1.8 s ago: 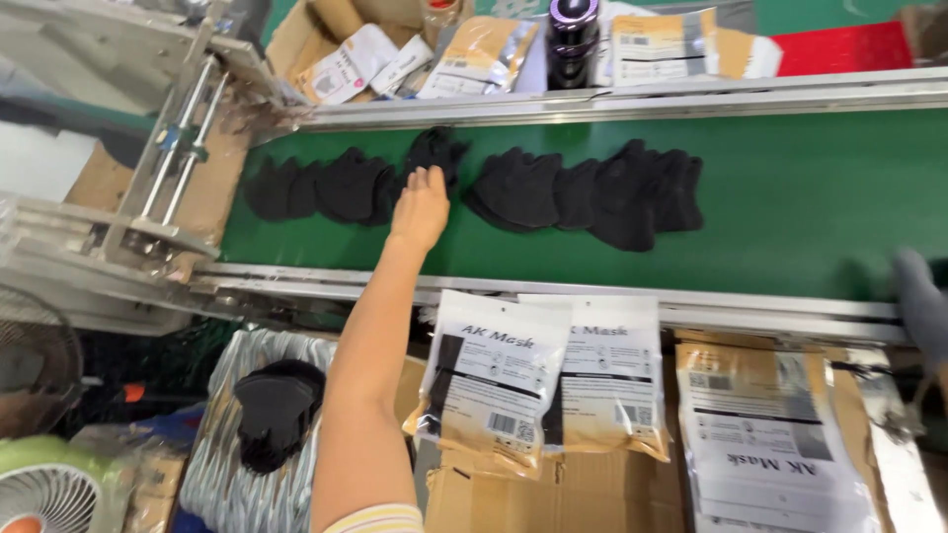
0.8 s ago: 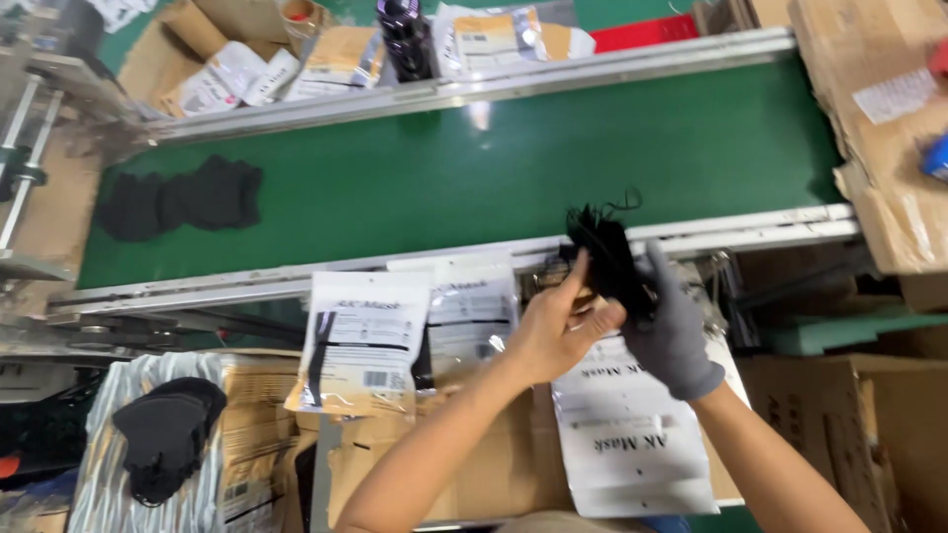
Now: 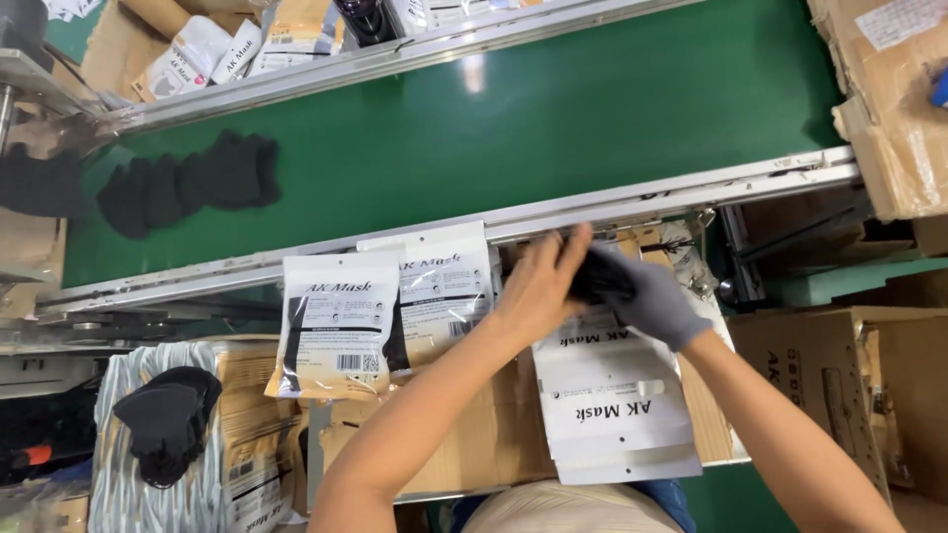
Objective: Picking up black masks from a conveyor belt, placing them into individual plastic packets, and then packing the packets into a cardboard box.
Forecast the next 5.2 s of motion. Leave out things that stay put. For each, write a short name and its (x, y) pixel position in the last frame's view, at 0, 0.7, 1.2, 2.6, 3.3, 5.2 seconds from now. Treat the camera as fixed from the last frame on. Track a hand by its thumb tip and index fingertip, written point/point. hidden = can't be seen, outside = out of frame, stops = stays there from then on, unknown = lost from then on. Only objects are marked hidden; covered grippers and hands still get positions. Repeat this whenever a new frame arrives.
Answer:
stack of black masks: (600, 275) (651, 325) (653, 329) hidden hidden hidden
AK Mask plastic packet: (607, 370) (579, 332) (610, 317) (606, 446) (603, 385) hidden
stack of filled mask packets: (336, 326) (336, 326) (336, 326) (336, 326) (336, 326) (836, 261)
stack of filled mask packets: (441, 293) (441, 293) (441, 293) (441, 293) (441, 293) (839, 401)
left hand: (580, 333)/(578, 240) (582, 343)/(591, 341) (606, 346)/(617, 308) (554, 398)/(556, 397) (528, 314)/(523, 306) (783, 351)/(760, 296)
right hand: (598, 305)/(591, 248) (665, 333)/(656, 290) (639, 337)/(625, 322) (595, 419)/(607, 381) (618, 391)/(612, 360) (886, 418)/(848, 352)

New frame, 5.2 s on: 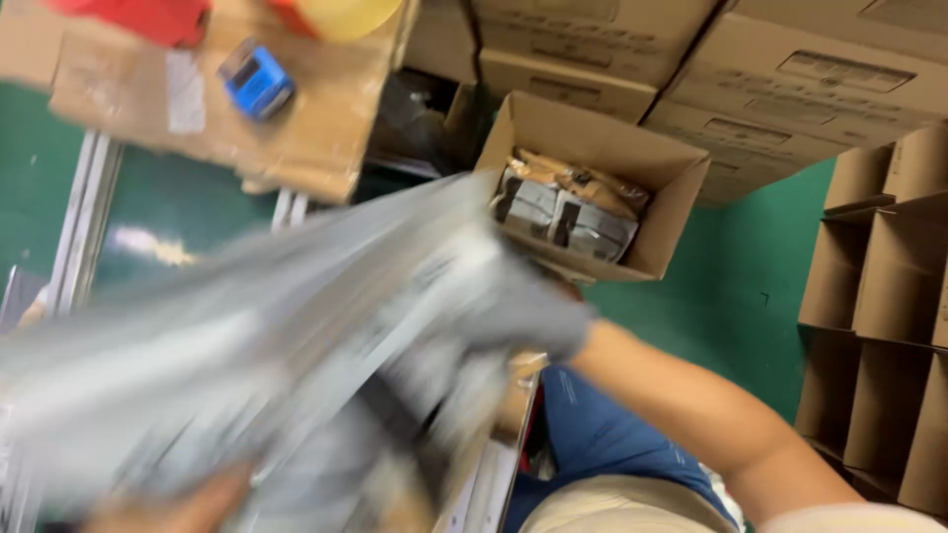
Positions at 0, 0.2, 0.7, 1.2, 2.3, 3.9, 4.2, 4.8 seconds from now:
stack of black masks: outside outside outside outside outside outside (122, 417) (97, 449)
stack of filled mask packets: (222, 400) (502, 186) (523, 200) (524, 200) (517, 214) hidden hidden hidden
stack of filled mask packets: (430, 370) (628, 184) (605, 182) (602, 195) (596, 211) hidden hidden hidden
left hand: (283, 510)/(279, 424) (494, 202)/(475, 150) (518, 218)/(540, 174) (520, 228)/(545, 177) outside outside outside (148, 460)/(90, 458)
right hand: (472, 321)/(445, 257) (637, 213)/(611, 187) (568, 238)/(610, 152) (560, 273)/(547, 195) (552, 283)/(551, 209) (109, 273)/(152, 205) (97, 321)/(88, 288) (109, 420)/(74, 359)

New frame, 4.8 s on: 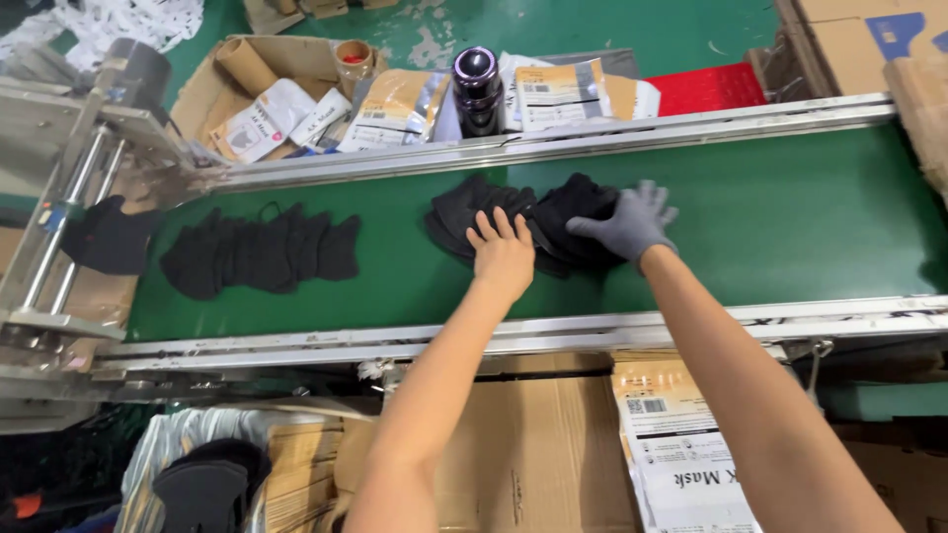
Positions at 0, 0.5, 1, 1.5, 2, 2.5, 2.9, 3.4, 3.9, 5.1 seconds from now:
stack of black masks: (533, 222) (655, 298) (685, 416) (674, 413) (721, 405) (707, 399) (763, 517) (748, 514) hidden hidden
AK Mask plastic packet: (681, 444) (681, 444) (681, 444) (681, 444) (681, 444) (681, 464) (716, 446) (652, 492) outside (466, 454)
left hand: (522, 259)/(517, 215) (627, 331)/(606, 274) (652, 459)/(643, 328) (627, 431)/(638, 332) (642, 459)/(653, 431) (621, 436)/(623, 432) (674, 425)/(680, 412) (723, 492)/(722, 449) outside (310, 335)/(272, 311)
right hand: (574, 232)/(622, 193) (640, 321)/(654, 267) (669, 445)/(698, 343) (662, 450)/(654, 367) (692, 430)/(693, 364) (692, 416)/(687, 371) (749, 508)/(726, 470) (738, 473)/(721, 454) (720, 485)/(708, 461) unknown

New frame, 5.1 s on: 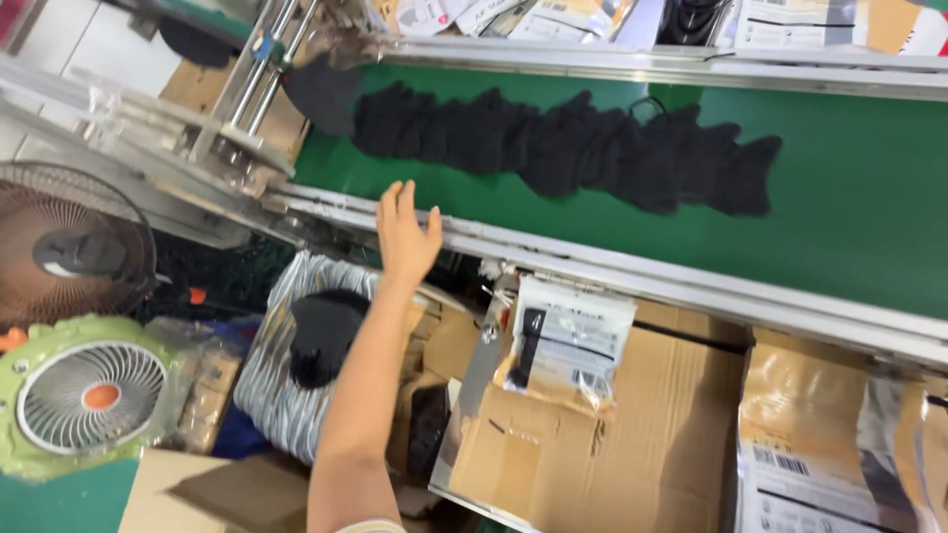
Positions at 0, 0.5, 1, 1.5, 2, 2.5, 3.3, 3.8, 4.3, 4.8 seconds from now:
stack of black masks: (578, 148) (578, 148) (626, 147) (613, 150) (818, 294) (820, 383) (900, 386) (813, 410) (863, 517) (856, 520)
AK Mask plastic packet: (822, 452) (822, 452) (822, 452) (822, 452) (822, 452) (822, 452) (822, 452) (787, 466) (780, 414) (822, 438)
left hand: (438, 212)/(413, 180) (425, 152)/(427, 113) (519, 158)/(528, 118) (592, 175)/(610, 131) (775, 263)/(765, 236) (762, 424)/(807, 288) (769, 457)/(778, 406) (726, 486)/(738, 465) (765, 436)/(764, 433) (821, 494)/(853, 461)

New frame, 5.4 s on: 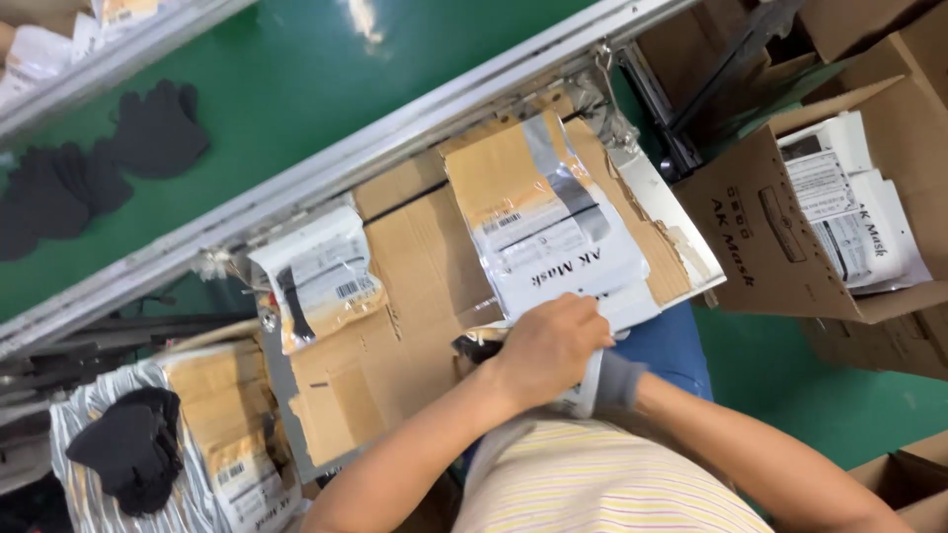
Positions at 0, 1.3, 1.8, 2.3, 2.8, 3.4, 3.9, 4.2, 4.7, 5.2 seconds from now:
AK Mask plastic packet: (541, 370) (280, 296) stops
small cardboard box: (815, 207) (815, 207) (763, 261) (763, 260) (789, 266) (803, 269) (743, 278) (759, 270) (782, 272) (776, 280)
orange tape dispenser with tape roll: hidden hidden outside outside outside outside outside outside (831, 282) (834, 283)
left hand: (594, 339)/(595, 337) (640, 205)/(644, 158) (774, 308)/(778, 225) (767, 296)/(736, 241) (742, 241)/(718, 175) (736, 211)/(737, 192) (708, 220)/(708, 211) (729, 219)/(729, 207) (753, 198)/(740, 177) (752, 231)/(744, 236)
right hand: (566, 376)/(557, 361) (875, 367)/(871, 370) (788, 330)/(779, 321) (756, 258)/(784, 224) (766, 251)/(803, 236) (788, 296)/(854, 302) outside outside (839, 310)/(831, 290) (844, 318)/(833, 293)

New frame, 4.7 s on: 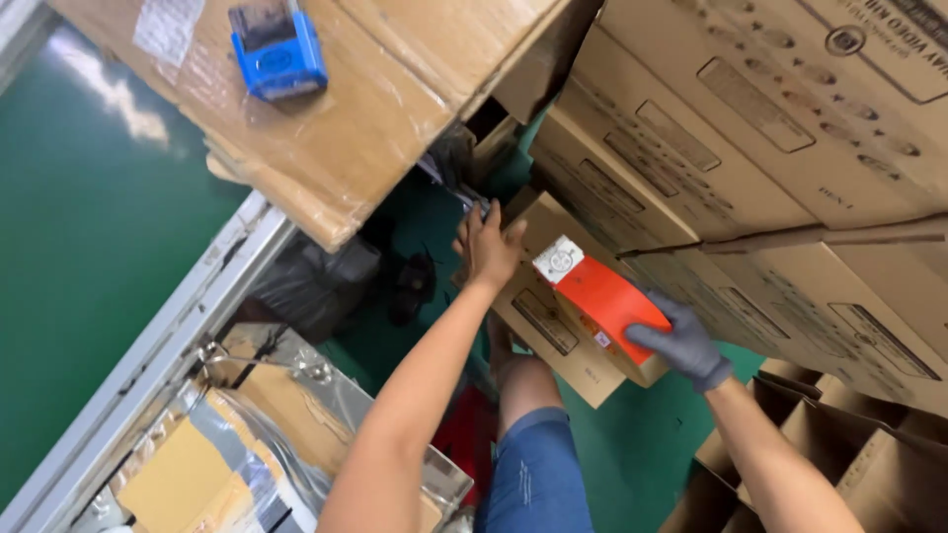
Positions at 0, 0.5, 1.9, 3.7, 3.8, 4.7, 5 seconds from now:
small cardboard box: (570, 303) (573, 308) (589, 318) outside stops
orange tape dispenser with tape roll: (607, 306) (606, 313) (720, 430) hidden hidden hidden hidden
left hand: (519, 225)/(500, 205) (543, 249)/(543, 252) (513, 260)/(505, 249) outside outside outside (46, 421)/outside
right hand: (630, 330)/(626, 295) (633, 343)/(627, 301) (727, 457)/(698, 387) unknown

